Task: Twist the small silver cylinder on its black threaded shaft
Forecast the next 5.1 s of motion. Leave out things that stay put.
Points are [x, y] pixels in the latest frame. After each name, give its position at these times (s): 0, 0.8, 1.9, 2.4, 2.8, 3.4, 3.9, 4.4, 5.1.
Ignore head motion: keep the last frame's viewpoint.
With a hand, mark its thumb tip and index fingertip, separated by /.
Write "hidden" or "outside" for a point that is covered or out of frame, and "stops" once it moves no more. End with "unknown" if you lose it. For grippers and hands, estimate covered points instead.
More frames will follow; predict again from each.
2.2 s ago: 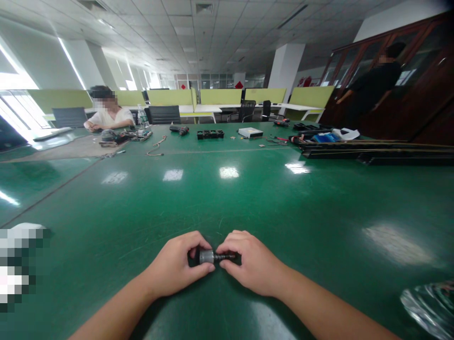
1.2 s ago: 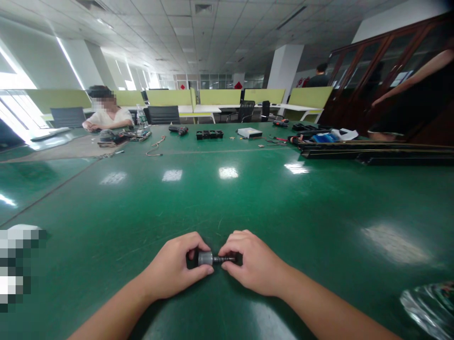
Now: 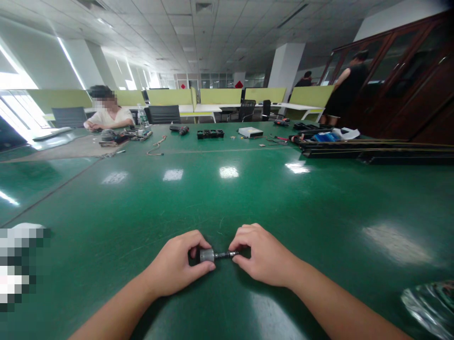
black coil spring: [238, 253] [243, 251] [226, 255] [228, 255] [231, 256] [237, 254] [245, 246] [227, 256] [227, 255]
right hand: [236, 258]/[232, 258] [243, 255]/[237, 254] [223, 263]/[218, 257] [223, 264]/[218, 258] [227, 263]/[222, 260] [233, 259]/[229, 258] [243, 250]/[238, 249] [229, 260]/[216, 245] [223, 264]/[219, 257]

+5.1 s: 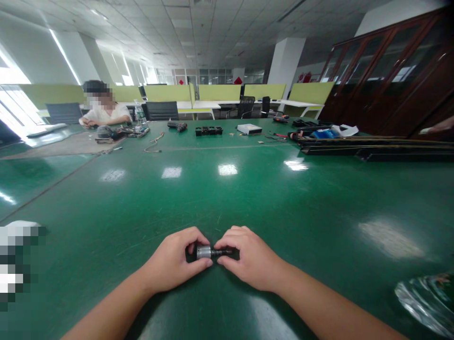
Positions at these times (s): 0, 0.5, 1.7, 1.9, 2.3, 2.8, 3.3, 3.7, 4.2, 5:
black coil spring: [224, 252] [225, 253] [229, 253] [232, 252] [236, 250] [241, 246] [223, 253] stops
right hand: [220, 261]/[216, 254] [221, 260]/[216, 255] [227, 257]/[221, 256] [228, 257]/[223, 256] [231, 256]/[226, 255] [241, 249]/[235, 250] [225, 255]/[214, 243] [222, 256]/[217, 254] [218, 262]/[214, 254] [221, 259]/[216, 255]

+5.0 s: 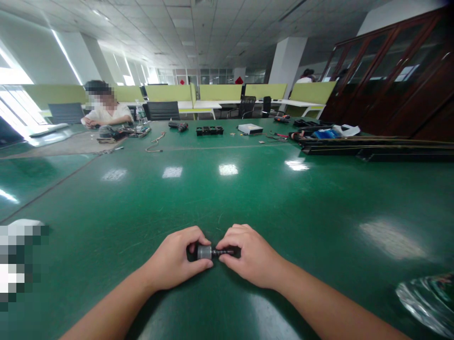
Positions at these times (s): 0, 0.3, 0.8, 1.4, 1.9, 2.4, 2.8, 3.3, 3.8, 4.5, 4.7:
black coil spring: [226, 251] [229, 251] [233, 251] [242, 244] [224, 251] [225, 252] [225, 252] [226, 253] [228, 252] [235, 249] [243, 242]
right hand: [222, 258]/[217, 254] [225, 258]/[220, 254] [229, 255]/[226, 253] [241, 248]/[238, 247] [222, 255]/[213, 242] [220, 260]/[217, 254] [218, 260]/[214, 254] [221, 259]/[217, 255] [225, 259]/[221, 255] [234, 253]/[230, 253] [242, 247]/[239, 246]

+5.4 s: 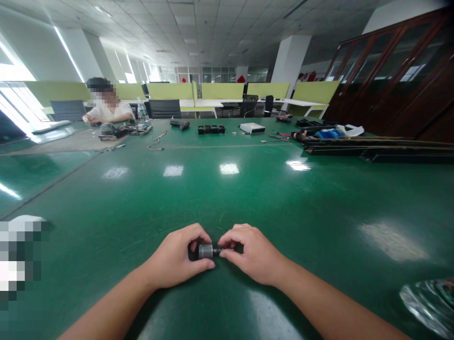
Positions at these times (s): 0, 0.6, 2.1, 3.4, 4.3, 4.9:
black coil spring: [226, 250] [226, 248] [233, 250] [226, 250] [229, 251] [241, 246]
right hand: [222, 253]/[219, 250] [221, 255]/[217, 251] [228, 256]/[227, 252] [222, 257]/[218, 251] [224, 259]/[221, 253] [237, 251]/[234, 249]

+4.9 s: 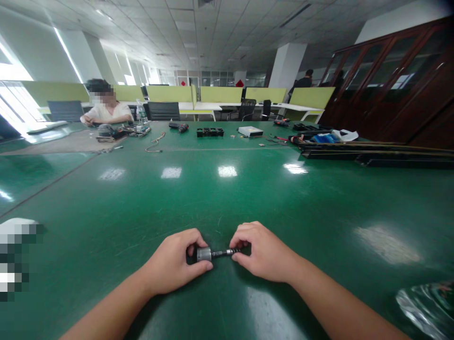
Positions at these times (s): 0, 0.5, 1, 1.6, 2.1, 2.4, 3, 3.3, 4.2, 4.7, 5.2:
black coil spring: [240, 250] [236, 250] [225, 253] [226, 255] [227, 255] [228, 255] [230, 254] [231, 254] [242, 251] [225, 255] [226, 255]
right hand: [235, 255]/[232, 253] [230, 257]/[224, 249] [224, 259]/[216, 253] [220, 263]/[216, 257] [222, 263]/[218, 257] [223, 263]/[219, 258] [224, 263]/[222, 258] [227, 261]/[225, 258] [236, 257]/[233, 255] [223, 261]/[216, 254] [221, 263]/[217, 257]

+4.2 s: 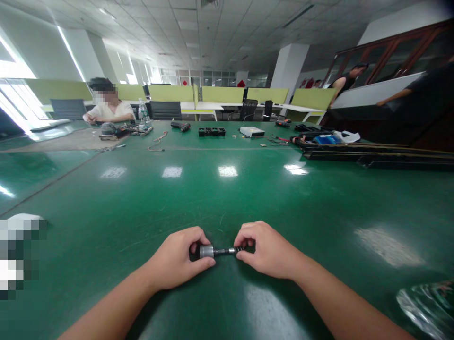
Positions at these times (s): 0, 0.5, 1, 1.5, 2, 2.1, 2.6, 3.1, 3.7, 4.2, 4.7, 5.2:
silver cylinder with black shaft: [208, 251] [208, 250] [208, 252] [209, 251] [208, 252] [208, 252] [208, 251] [209, 251] [208, 250] [207, 247] [206, 243] [206, 240]
black coil spring: [244, 248] [227, 252] [229, 252] [228, 252] [229, 253] [229, 253] [229, 252] [231, 252] [237, 248] [243, 243] [239, 238] [226, 239]
left hand: [211, 262]/[207, 251] [213, 258]/[209, 252] [209, 263]/[209, 250] [211, 262]/[209, 250] [211, 263]/[208, 250] [211, 263]/[208, 250] [211, 263]/[209, 250] [211, 262]/[208, 251] [212, 261]/[208, 251] [211, 257]/[207, 248] [211, 251]/[207, 244] [209, 247]/[209, 237]
right hand: [238, 254]/[235, 253] [226, 258]/[219, 251] [224, 260]/[220, 254] [222, 262]/[217, 254] [224, 259]/[221, 254] [225, 259]/[220, 254] [224, 261]/[221, 256] [226, 257]/[224, 255] [233, 253]/[230, 251] [243, 248]/[238, 247] [234, 243]/[229, 240] [220, 244]/[214, 237]

